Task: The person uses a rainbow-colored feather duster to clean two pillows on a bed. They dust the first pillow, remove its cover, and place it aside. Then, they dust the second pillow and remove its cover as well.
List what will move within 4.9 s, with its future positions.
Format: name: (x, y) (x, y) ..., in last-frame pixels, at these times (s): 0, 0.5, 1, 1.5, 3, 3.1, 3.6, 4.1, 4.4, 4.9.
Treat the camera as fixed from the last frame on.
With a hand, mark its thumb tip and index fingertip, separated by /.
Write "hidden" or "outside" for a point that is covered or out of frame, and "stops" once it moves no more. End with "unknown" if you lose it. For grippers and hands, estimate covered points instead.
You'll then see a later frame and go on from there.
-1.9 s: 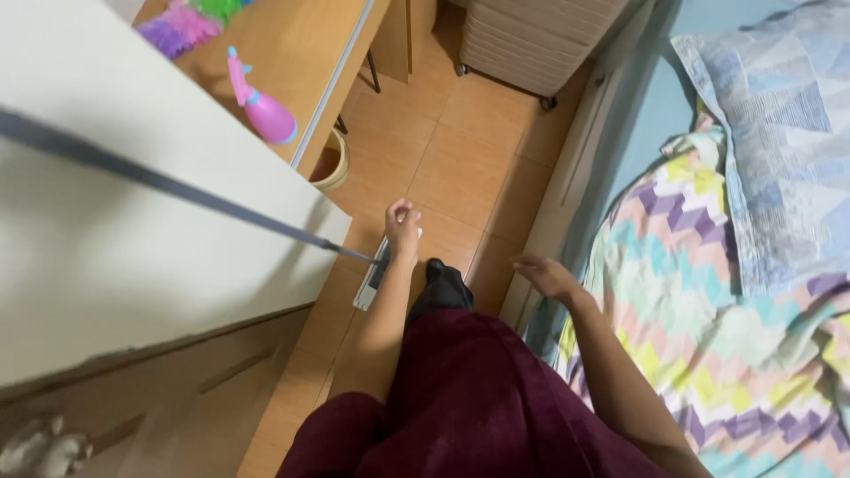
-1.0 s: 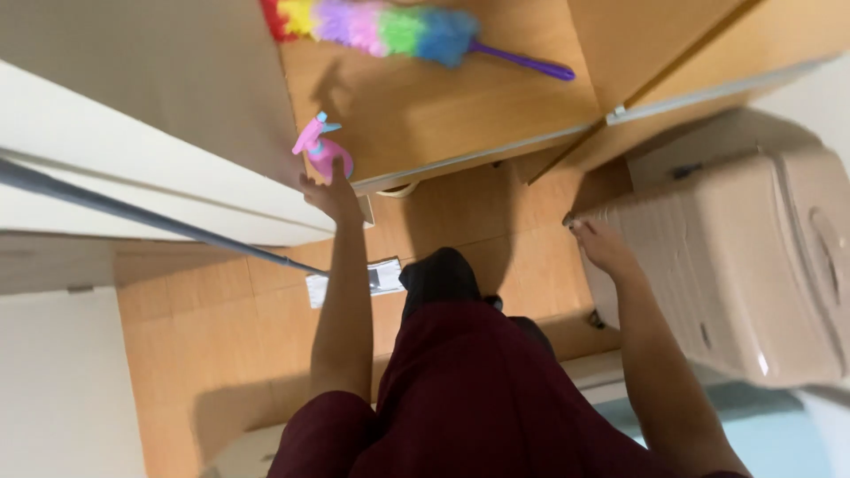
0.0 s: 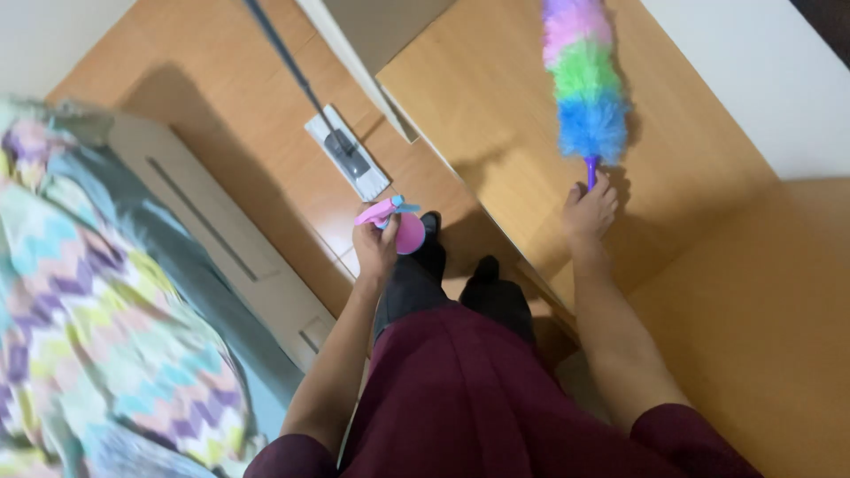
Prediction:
pink spray bottle: (400, 227) (414, 255) (608, 193) (676, 239) (676, 239) (676, 239) hidden hidden hidden hidden
rainbow feather duster: (583, 66) (538, 138) (538, 138) (538, 138) (165, 422) (181, 439) outside outside outside outside
blue-gray geometric pillow with plain gray back: (146, 458) (146, 458) (146, 458) (146, 458) (146, 458) (146, 458) (146, 458) (146, 458) (146, 458) outside
left hand: (398, 213)/(390, 214) (418, 260)/(402, 254) (499, 271)/(488, 231) (520, 290)/(517, 264) (161, 355)/(159, 345) (123, 415)/(129, 403) outside outside outside outside
right hand: (573, 187)/(602, 171) (390, 297)/(405, 232) (631, 177)/(673, 164) (641, 234)/(665, 269) (344, 352)/(361, 341) (335, 353)/(350, 336) (222, 368)/(241, 350) (193, 398)/(193, 376) (224, 448)/(231, 423) (205, 443)/(219, 423)

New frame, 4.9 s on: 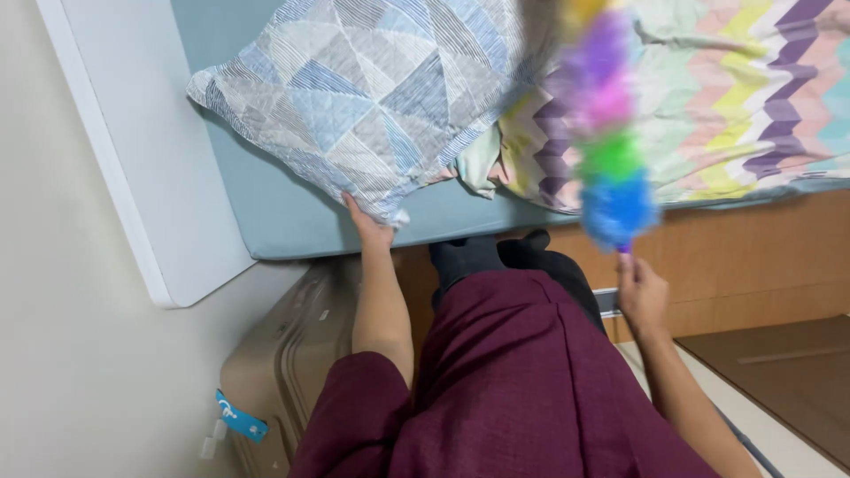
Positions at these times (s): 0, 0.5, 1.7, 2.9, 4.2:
rainbow feather duster: (607, 130) (529, 84) (409, 276) (396, 263) (445, 162)
blue-gray geometric pillow with plain gray back: (379, 80) (424, 66) (454, 82) (448, 105) (448, 107)
left hand: (346, 196)/(364, 184) (329, 171)/(361, 132) (424, 223)/(422, 206) (378, 239)/(396, 226) (396, 251)/(394, 245)
right hand: (623, 257)/(621, 266) (600, 157)/(601, 165) (542, 260)/(534, 238) (510, 284)/(494, 264) (574, 191)/(557, 171)

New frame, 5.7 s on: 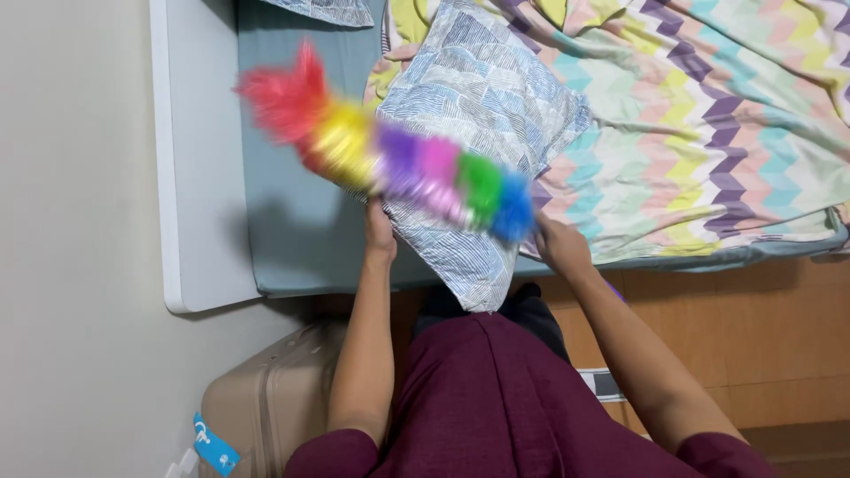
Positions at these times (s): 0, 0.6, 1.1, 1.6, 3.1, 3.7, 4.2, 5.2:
rainbow feather duster: (457, 179) (462, 190) (413, 276) (473, 154) (543, 136) (588, 122) (582, 119) (501, 91)
blue-gray geometric pillow with plain gray back: (467, 139) (448, 146) (446, 152) (432, 154) (434, 160) (426, 159) (425, 153) (440, 168)
left hand: (372, 188)/(389, 176) (317, 209)/(342, 187) (396, 258)/(416, 252) (360, 227)/(389, 207) (372, 229)/(395, 213) (359, 235)/(385, 220) (365, 244)/(389, 235) (400, 270)/(387, 268)
right hand: (532, 230)/(529, 207) (533, 238)/(530, 216) (510, 287)/(513, 273) (541, 243)/(544, 239) (578, 211)/(584, 211) (593, 199)/(597, 194) (592, 197)/(595, 196) (548, 140)/(537, 117)

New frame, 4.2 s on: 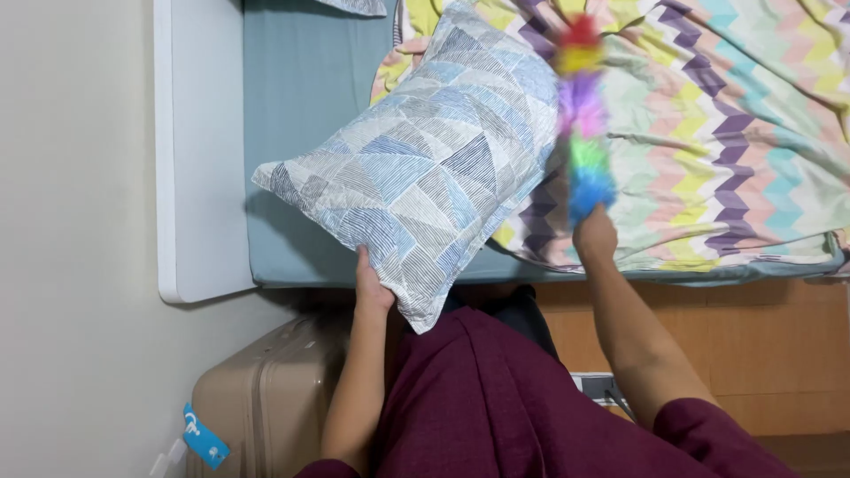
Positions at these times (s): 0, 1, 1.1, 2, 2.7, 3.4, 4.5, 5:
rainbow feather duster: (586, 135) (506, 101) (506, 51) (583, 119) (625, 97) (533, 178) (439, 200) (419, 241)
blue-gray geometric pillow with plain gray back: (425, 159) (439, 173) (434, 172) (439, 170) (442, 174) (440, 157) (442, 169) (452, 164)
left hand: (360, 248)/(384, 239) (393, 274)/(381, 271) (393, 278)/(381, 273) (398, 272)/(399, 277) (398, 276)/(402, 279) (363, 219)/(384, 208) (369, 276)/(375, 275) (394, 299)/(408, 293)
right hand: (590, 214)/(593, 213) (551, 154)/(540, 130) (559, 119)/(552, 89) (583, 203)/(595, 199) (624, 191)/(618, 196) (556, 227)/(558, 240) (487, 240)/(500, 254) (483, 287)/(499, 301)

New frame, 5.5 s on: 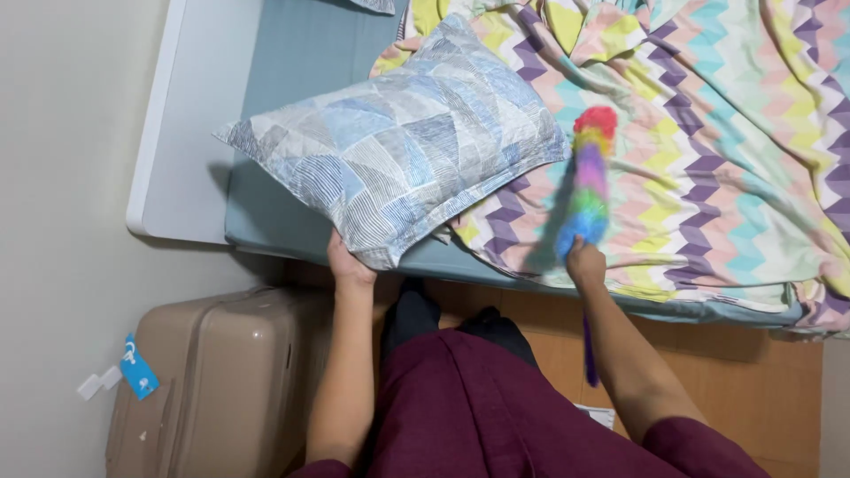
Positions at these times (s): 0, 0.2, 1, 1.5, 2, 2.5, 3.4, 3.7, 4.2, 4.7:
rainbow feather duster: (590, 193) (392, 252) (402, 93) (541, 87) (559, 159) (342, 232) (566, 70) (351, 271) (417, 201) (586, 142)
blue-gray geometric pillow with plain gray back: (405, 146) (419, 140) (389, 154) (382, 154) (390, 148) (410, 157) (411, 165) (422, 166) (435, 153) (418, 165)
left hand: (336, 223)/(353, 203) (339, 230)/(359, 211) (335, 253)/(355, 241) (314, 253)/(341, 246) (307, 234)/(329, 217) (361, 291)/(356, 290) (372, 288)/(367, 280) (345, 275)/(362, 268) (342, 253)/(358, 236) (310, 266)/(327, 250)
right hand: (572, 235)/(574, 253) (486, 271)/(490, 266) (427, 150)/(443, 168) (526, 145)/(537, 166) (560, 211)/(566, 228) (433, 219)/(430, 215) (549, 131)/(558, 139) (448, 263)/(434, 245) (484, 266)/(485, 266) (579, 213)/(577, 227)

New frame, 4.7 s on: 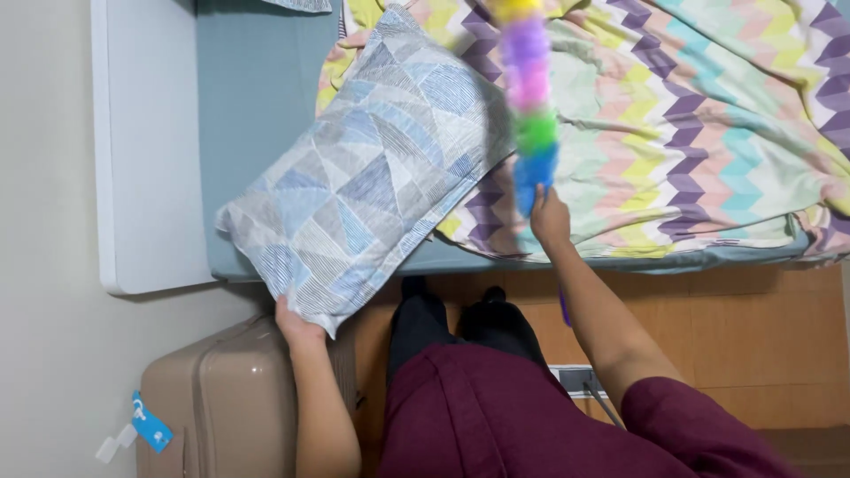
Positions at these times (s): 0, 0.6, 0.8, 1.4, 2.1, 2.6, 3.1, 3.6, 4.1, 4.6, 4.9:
rainbow feather duster: (534, 113) (423, 26) (498, 118) (632, 115) (537, 179) (529, 206) (579, 154) (582, 164) (627, 146) (624, 76) (559, 83)
blue-gray geometric pillow with plain gray back: (369, 170) (363, 178) (364, 171) (403, 85) (388, 197) (375, 193) (369, 79) (413, 157) (437, 150) (438, 157) (429, 156)
left hand: (281, 294)/(296, 273) (310, 292)/(329, 295) (318, 277)/(335, 286) (372, 133)/(364, 119) (260, 251)/(283, 243) (291, 216)/(294, 221) (270, 142)/(277, 128) (356, 259)/(326, 279) (341, 238)/(360, 231) (363, 266)/(368, 275) (370, 272)/(365, 282)
right hand: (540, 188)/(542, 200) (457, 94)/(469, 114) (517, 169)/(527, 185) (622, 194)/(606, 224) (547, 235)/(554, 251) (514, 262)/(506, 282) (541, 217)/(542, 235) (562, 225)/(562, 242) (586, 221)/(579, 236) (617, 164)/(623, 148) (568, 130)/(573, 136)

